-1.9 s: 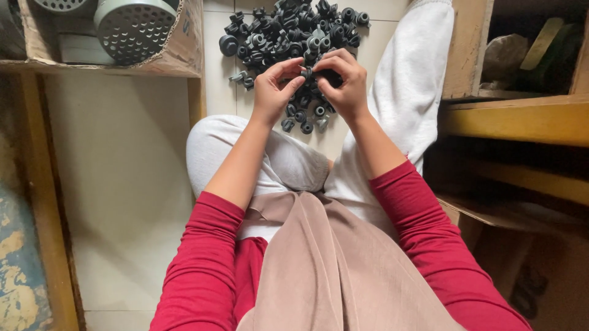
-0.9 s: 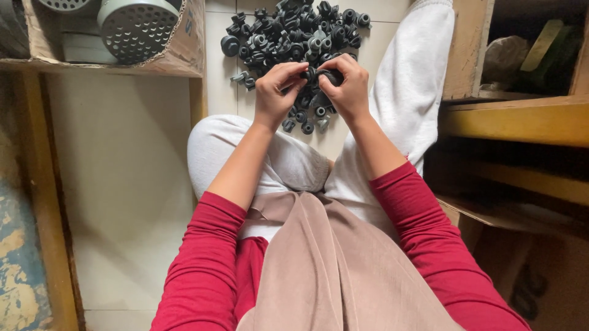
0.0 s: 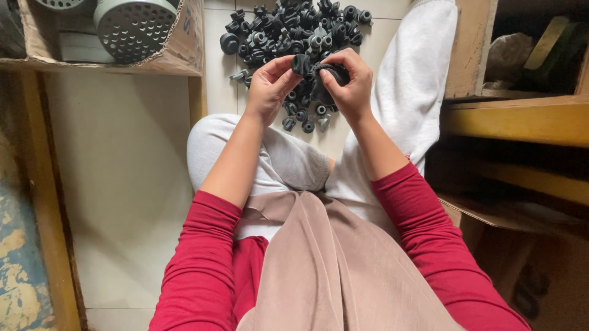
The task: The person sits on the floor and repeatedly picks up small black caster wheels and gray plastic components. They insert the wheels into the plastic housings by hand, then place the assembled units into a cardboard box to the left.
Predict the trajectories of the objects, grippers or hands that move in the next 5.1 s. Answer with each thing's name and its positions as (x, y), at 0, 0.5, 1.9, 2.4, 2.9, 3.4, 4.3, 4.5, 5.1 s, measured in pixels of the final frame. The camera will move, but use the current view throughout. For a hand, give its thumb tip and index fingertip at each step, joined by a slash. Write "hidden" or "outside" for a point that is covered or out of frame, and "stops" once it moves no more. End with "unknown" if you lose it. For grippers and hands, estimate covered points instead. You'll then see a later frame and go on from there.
dark gray cloth: (331, 78) (334, 76) (329, 77) (322, 70) (334, 56) (341, 50) (336, 81) (337, 81) (320, 81)
small black plastic wheel part: (302, 65) (310, 73) (307, 73) (276, 40) outside hidden hidden hidden hidden
small black plastic wheel part: (289, 122) (289, 122) (289, 122) (289, 122) (289, 122) (289, 122) hidden hidden (306, 74)
left hand: (296, 71)/(296, 58) (303, 79)/(304, 65) (298, 75)/(303, 65) (270, 45)/(268, 41) outside (284, 15)/(285, 3) (287, 114)/(285, 115) (290, 111)/(286, 110) (309, 87)/(305, 64)
right hand: (323, 69)/(324, 66) (324, 68)/(324, 63) (323, 69)/(316, 65) (329, 51)/(329, 48) (348, 44)/(341, 45) (349, 34)/(346, 38) (343, 61)/(344, 59) (340, 65)/(340, 59) (319, 69)/(310, 58)

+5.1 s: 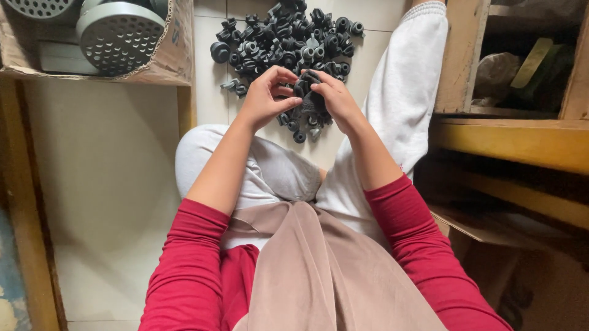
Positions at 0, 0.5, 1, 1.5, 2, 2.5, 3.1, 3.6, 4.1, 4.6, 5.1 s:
dark gray cloth: (312, 94) (317, 103) (321, 87) (317, 87) (320, 91) (316, 94) (318, 92) (316, 93) (319, 93) (324, 86) (322, 87)
left hand: (301, 100)/(297, 78) (299, 94)/(296, 70) (302, 99)/(301, 76) (302, 99)/(301, 76) (305, 104)/(303, 82) (303, 96)/(300, 77) (304, 100)/(302, 79) (304, 98)/(303, 79) (302, 102)/(308, 83) (293, 83)/(298, 67) (296, 87)/(300, 75)
right hand: (311, 82)/(302, 71) (319, 85)/(314, 77) (310, 83)/(311, 78) (311, 87)/(315, 74) (311, 96)/(315, 88) (310, 100)/(319, 84) (312, 95)/(320, 84) (307, 96)/(322, 82) (313, 97)/(325, 82) (316, 82)/(317, 74) (312, 86)/(314, 81)

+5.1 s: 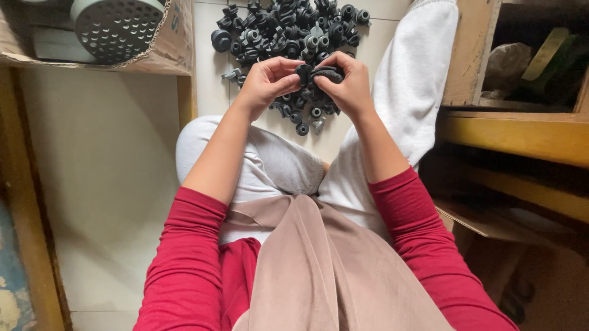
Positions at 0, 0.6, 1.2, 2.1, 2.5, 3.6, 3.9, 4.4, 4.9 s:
left hand: (299, 78)/(304, 66) (295, 76)/(302, 67) (287, 63)/(298, 62) (289, 68)/(298, 65) (290, 69)/(294, 66) (291, 69)/(297, 60) (298, 74)/(295, 66) stops
right hand: (316, 77)/(318, 71) (314, 75)/(319, 69) (322, 71)/(328, 66) (310, 79)/(308, 70) (306, 82)/(305, 73) (310, 73)/(313, 69) stops

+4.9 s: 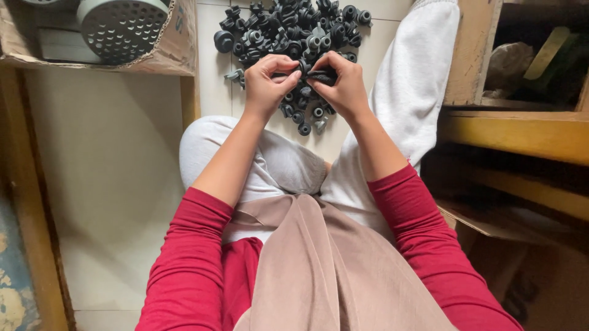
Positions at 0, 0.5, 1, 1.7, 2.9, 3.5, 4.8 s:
dark gray cloth: (322, 77) (330, 73) (325, 74) (335, 70) (325, 72) (312, 90) (323, 69)
small black plastic wheel part: (303, 70) (297, 56) (305, 67) (304, 63) (308, 71) (303, 67) (302, 65)
left hand: (300, 72)/(296, 65) (287, 59)/(289, 55) (300, 71)/(298, 63) (294, 65)/(295, 60) (302, 74)/(305, 70) (297, 69)/(298, 60) (301, 74)/(293, 70)
right hand: (308, 80)/(315, 73) (320, 70)/(325, 64) (312, 70)/(316, 66) (330, 61)/(337, 58) (324, 68)/(312, 64) (314, 78)/(310, 68) (312, 70)/(312, 57)

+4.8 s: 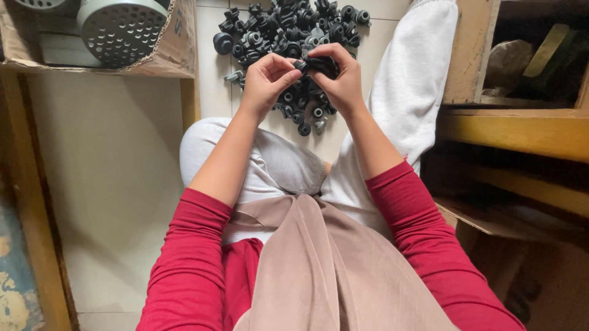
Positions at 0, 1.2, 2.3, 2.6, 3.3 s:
dark gray cloth: (321, 69) (313, 78) (311, 79) (319, 74) (318, 74)
small black plastic wheel part: (301, 65) (299, 62) (294, 56) (295, 61) (296, 66)
left hand: (300, 74)/(292, 70) (295, 72)/(293, 55) (289, 66)/(283, 59) (293, 70)/(283, 65) (288, 72)/(286, 73)
right hand: (311, 70)/(310, 56) (313, 70)/(309, 56) (309, 75)/(306, 65) (315, 71)/(311, 60) (312, 76)/(306, 68)

